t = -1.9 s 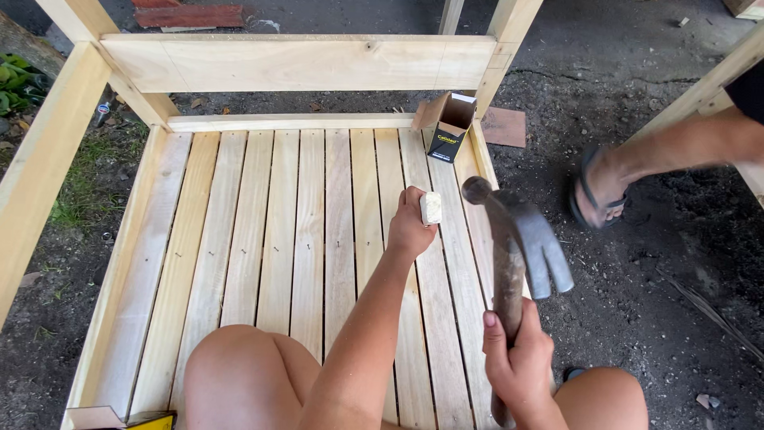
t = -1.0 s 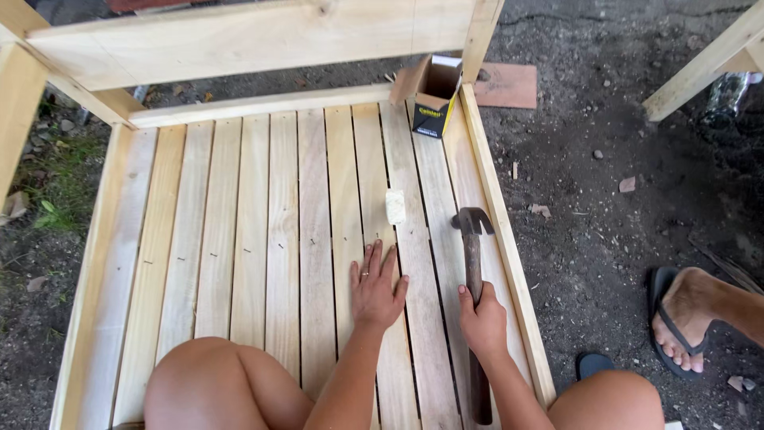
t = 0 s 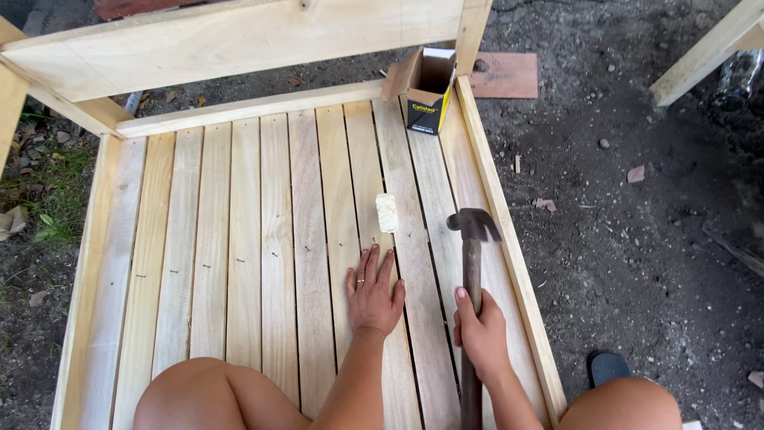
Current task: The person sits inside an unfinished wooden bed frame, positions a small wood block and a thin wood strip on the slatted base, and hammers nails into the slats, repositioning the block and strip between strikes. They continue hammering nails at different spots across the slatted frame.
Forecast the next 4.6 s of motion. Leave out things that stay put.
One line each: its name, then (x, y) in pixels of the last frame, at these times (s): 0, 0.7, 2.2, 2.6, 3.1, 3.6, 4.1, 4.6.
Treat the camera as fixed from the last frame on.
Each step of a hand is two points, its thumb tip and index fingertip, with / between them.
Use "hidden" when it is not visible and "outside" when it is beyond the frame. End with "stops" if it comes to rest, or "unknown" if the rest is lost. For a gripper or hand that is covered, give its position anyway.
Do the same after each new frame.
claw hammer with wooden handle: (472, 287) (506, 247) (471, 297) (470, 303) (481, 269) (579, 252) (545, 260) (474, 266)
left hand: (400, 282)/(389, 251) (392, 276)/(388, 258) (398, 283)/(398, 264) (397, 284)/(396, 263) (389, 277)/(378, 256) stops
right hand: (459, 290)/(457, 300) (497, 287)/(488, 284) (459, 298)/(463, 305) (451, 329)/(466, 323) (459, 313)/(457, 318) (527, 316)/(510, 309) (512, 318)/(500, 318) (463, 298)/(463, 315)

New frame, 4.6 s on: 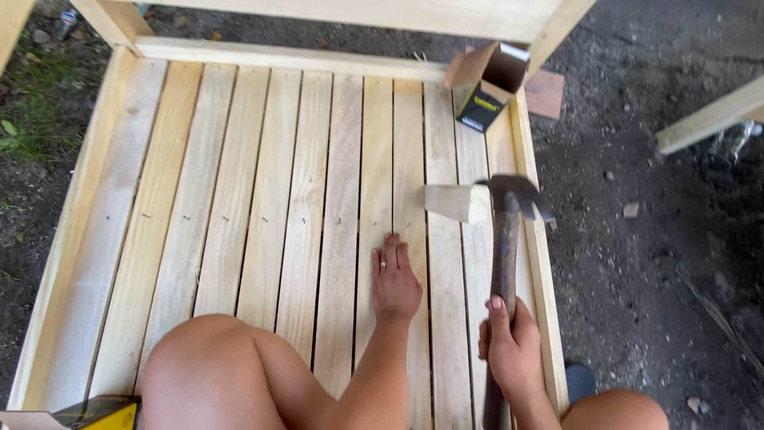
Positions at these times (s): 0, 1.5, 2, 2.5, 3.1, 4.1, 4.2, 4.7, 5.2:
claw hammer with wooden handle: (504, 272) (452, 265) (453, 266) (454, 267) (449, 269) (453, 274) stops
short pale wood block: (455, 202) (450, 254) (451, 171) (445, 184) (439, 207) (438, 150) (436, 145) (451, 169) (444, 214)
left hand: (411, 279)/(403, 245) (449, 281)/(451, 261) (447, 177)/(446, 154) (441, 191)/(440, 166) (437, 199)/(432, 176) (443, 140)/(424, 104) (446, 119)/(426, 88) (456, 174)/(436, 142) (441, 223)/(435, 182)
right hand: (490, 301)/(483, 317) (446, 280)/(451, 292) (448, 280)/(452, 296) (449, 283)/(452, 298) (444, 279)/(449, 297) (447, 287)/(451, 305) stops

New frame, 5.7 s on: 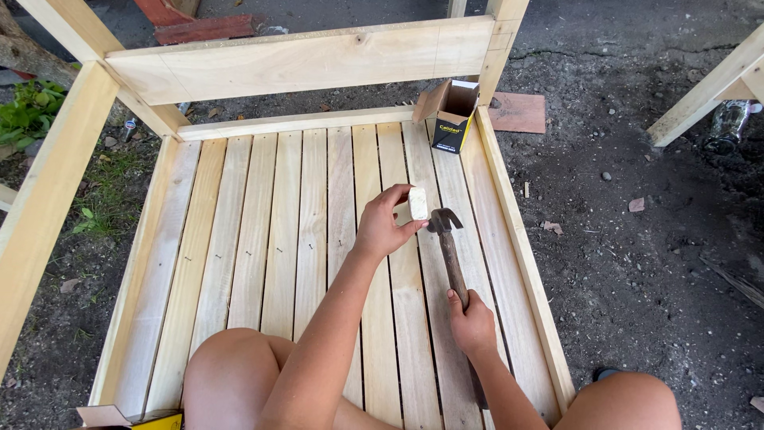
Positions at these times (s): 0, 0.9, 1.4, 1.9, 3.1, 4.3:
short pale wood block: (413, 207) (427, 204) (419, 198) (409, 161) (413, 153) (391, 164)
left hand: (427, 225)/(414, 191) (433, 222)/(423, 185) (424, 217)/(412, 183) (415, 181)/(405, 152) (406, 186)/(387, 156) (396, 272)/(371, 248)

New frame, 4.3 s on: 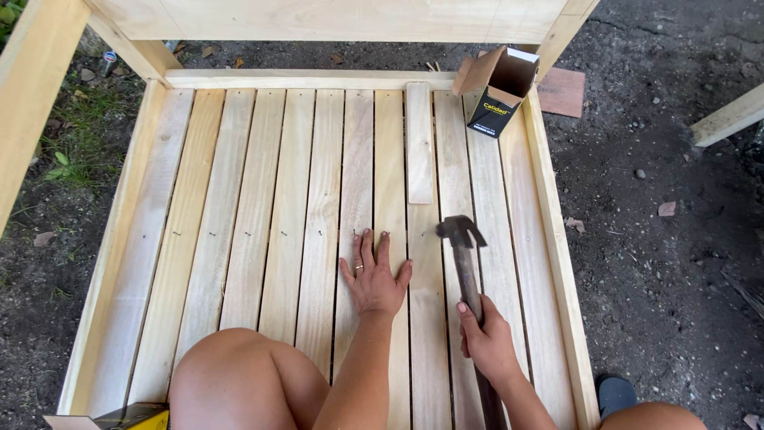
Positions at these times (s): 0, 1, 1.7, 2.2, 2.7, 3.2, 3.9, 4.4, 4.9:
claw hammer with wooden handle: (469, 293) (576, 279) (535, 278) (477, 279) (481, 264) (471, 268) (475, 262) (480, 256) (486, 258)
short pale wood block: (419, 143) (419, 143) (419, 143) (419, 143) (419, 143) (419, 143) (375, 121) (343, 205) (345, 191)
left hand: (408, 263)/(383, 234) (394, 259)/(380, 233) (392, 259)/(381, 232) (392, 259)/(382, 231) (388, 262)/(380, 232) (399, 170)/(392, 149) (380, 192)/(378, 167) (371, 218)/(362, 193) (378, 211)/(368, 190)
right hand: (458, 301)/(461, 311) (523, 324)/(514, 309) (505, 317)/(498, 312) (468, 290)/(468, 311) (471, 260)/(472, 283) (463, 265)/(468, 288) (467, 259)/(473, 281) (472, 252)/(479, 274) (476, 254)/(485, 279)

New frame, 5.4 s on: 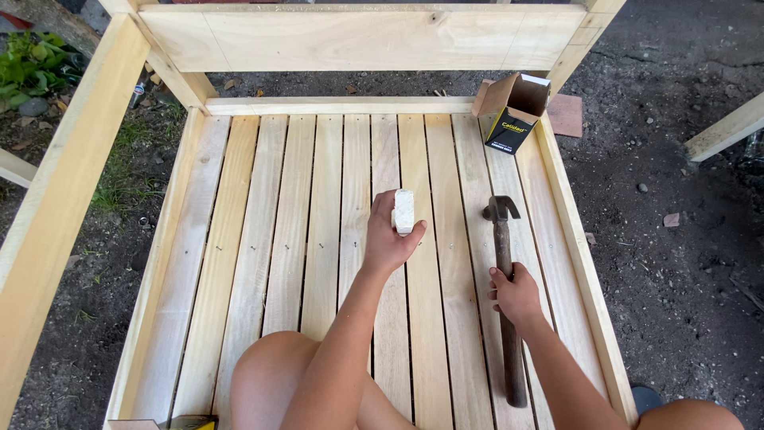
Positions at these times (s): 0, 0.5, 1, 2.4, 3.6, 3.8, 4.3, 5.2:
claw hammer with wooden handle: (505, 269) (521, 275) (510, 270) (503, 290) (503, 327) (492, 338) (477, 343) (461, 322)
left hand: (420, 222)/(405, 197) (416, 212)/(403, 197) (420, 218)/(409, 203) (404, 284)/(384, 257) (380, 274)/(364, 247) stops
right hand: (492, 267)/(498, 276) (501, 291)/(504, 289) (498, 283)/(497, 296) (491, 316)/(488, 316) (493, 339)/(498, 346) (491, 357)/(497, 368) (470, 348)/(482, 352) (450, 326)/(465, 338)

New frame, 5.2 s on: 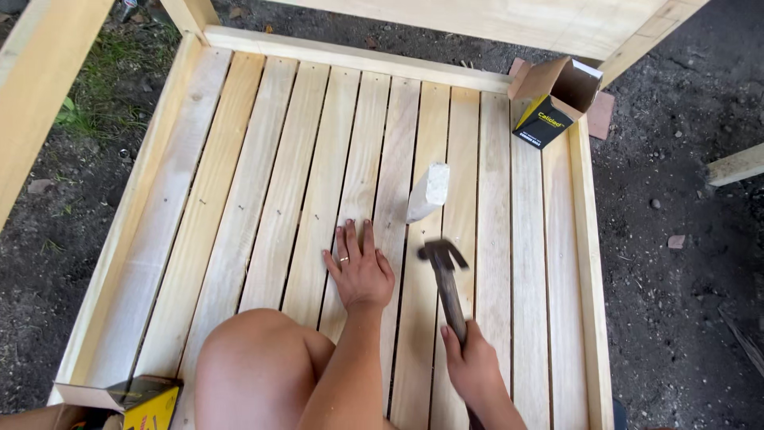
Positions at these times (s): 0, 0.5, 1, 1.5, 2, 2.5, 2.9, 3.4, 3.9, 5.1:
claw hammer with wooden handle: (455, 320) (544, 278) (505, 328) (451, 287) (443, 261) (447, 252) (439, 242) (431, 233) (434, 233) (442, 230)
short pale wood block: (427, 193) (427, 193) (427, 193) (427, 193) (427, 193) (427, 193) (427, 193) (415, 188) (416, 279) (367, 250)
left hand: (378, 254)/(364, 222) (378, 253)/(365, 221) (379, 251)/(365, 219) (379, 251)/(360, 218) (377, 250)/(363, 220) (380, 248)/(365, 218) (373, 240)/(356, 208) (397, 210)/(394, 160) (424, 252)/(413, 229) (395, 208)/(384, 199)
right hand: (443, 322)/(455, 336) (529, 305)/(518, 307) (498, 337)/(503, 355) (447, 294)/(455, 306) (434, 257)/(446, 272) (437, 251)/(448, 267) (429, 241)/(442, 254) (424, 238)/(434, 252) (426, 237)/(438, 250) (432, 233)/(443, 248)

